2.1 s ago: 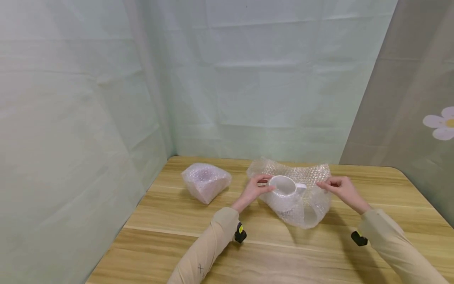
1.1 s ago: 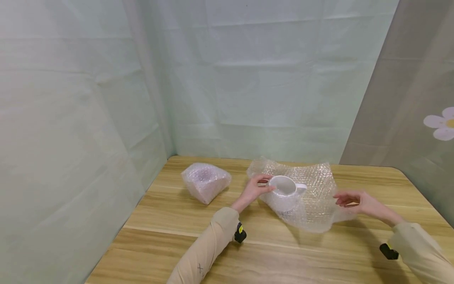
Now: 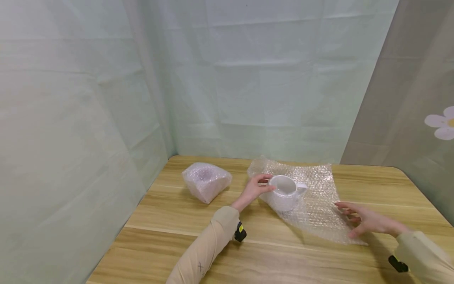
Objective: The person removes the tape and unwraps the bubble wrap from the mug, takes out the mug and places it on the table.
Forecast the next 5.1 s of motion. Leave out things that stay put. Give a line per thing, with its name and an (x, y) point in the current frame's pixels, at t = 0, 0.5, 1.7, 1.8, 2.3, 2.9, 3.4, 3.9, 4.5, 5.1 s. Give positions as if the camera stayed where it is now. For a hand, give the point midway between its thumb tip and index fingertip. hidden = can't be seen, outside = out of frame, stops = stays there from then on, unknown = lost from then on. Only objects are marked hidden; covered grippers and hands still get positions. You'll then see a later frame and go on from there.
left hand: (266, 183) (266, 183) (266, 183) (266, 183) (267, 183) (267, 183) (267, 182) (262, 179) (250, 182) (249, 185)
right hand: (336, 219) (335, 206) (302, 179) (300, 177) (290, 178) (284, 182) stops

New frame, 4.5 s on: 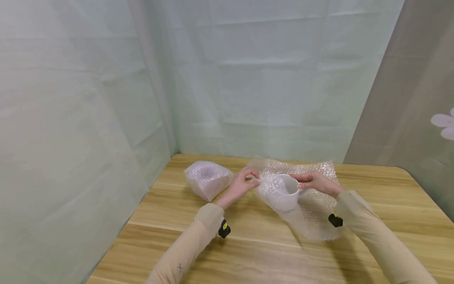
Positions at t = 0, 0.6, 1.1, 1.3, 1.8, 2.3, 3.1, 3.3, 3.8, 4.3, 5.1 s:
clear bubble wrap sheet: (299, 199) (296, 200) (293, 200) stops
left hand: (251, 181) (251, 184) (249, 193) (245, 196) (241, 208) (238, 211) stops

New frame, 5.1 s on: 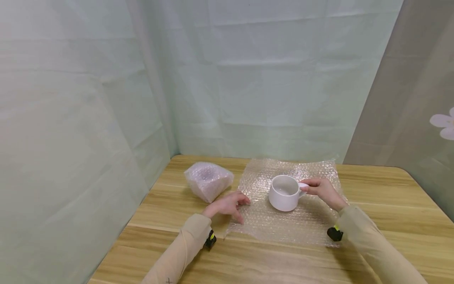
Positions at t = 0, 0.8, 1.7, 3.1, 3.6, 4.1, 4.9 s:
white ceramic mug: (284, 193) (307, 185) (343, 181) hidden hidden (366, 188) (367, 189)
right hand: (294, 186) (317, 177) (355, 175) unknown

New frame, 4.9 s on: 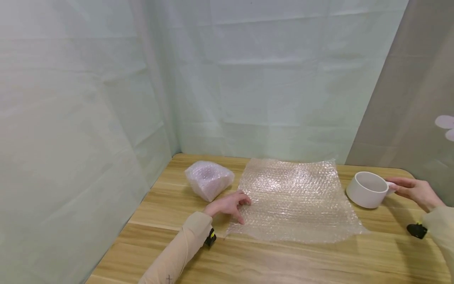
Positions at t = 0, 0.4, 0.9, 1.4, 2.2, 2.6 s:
left hand: (240, 215) (240, 215) (240, 214) (241, 207) (238, 193) (230, 187)
right hand: (380, 184) (383, 173) (369, 164) (349, 166) (304, 170) (286, 171)

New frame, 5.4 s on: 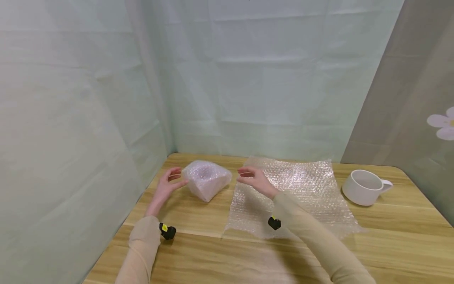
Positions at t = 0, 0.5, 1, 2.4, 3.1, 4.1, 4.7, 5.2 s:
bubble-wrapped mug bundle: (206, 179) (206, 179) (206, 179) (206, 178) (213, 175) (229, 172) (239, 171) (248, 171)
left hand: (175, 175) (177, 175) (180, 175) (183, 173) (191, 170) (206, 166) (216, 166) (226, 166)
right hand: (230, 176) (225, 175) (221, 175) (218, 172) (228, 171) (244, 168) (255, 168) (264, 168)

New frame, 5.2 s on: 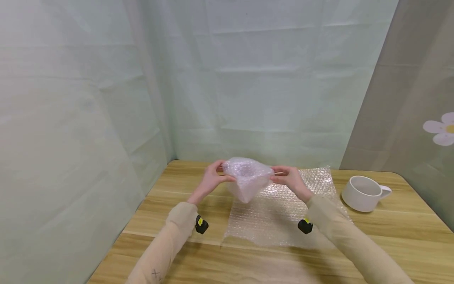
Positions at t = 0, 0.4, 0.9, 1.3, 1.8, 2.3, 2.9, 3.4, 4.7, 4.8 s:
bubble-wrapped mug bundle: (247, 177) (255, 177) (267, 180) (272, 182) (277, 187) (277, 190) stops
left hand: (225, 172) (234, 173) (245, 176) (251, 177) (256, 181) (257, 186) (258, 186) (258, 186) (254, 185) (251, 185)
right hand: (263, 174) (272, 174) (284, 178) (289, 180) (293, 183) (294, 186) (295, 189) (296, 177) (276, 183) (276, 183)

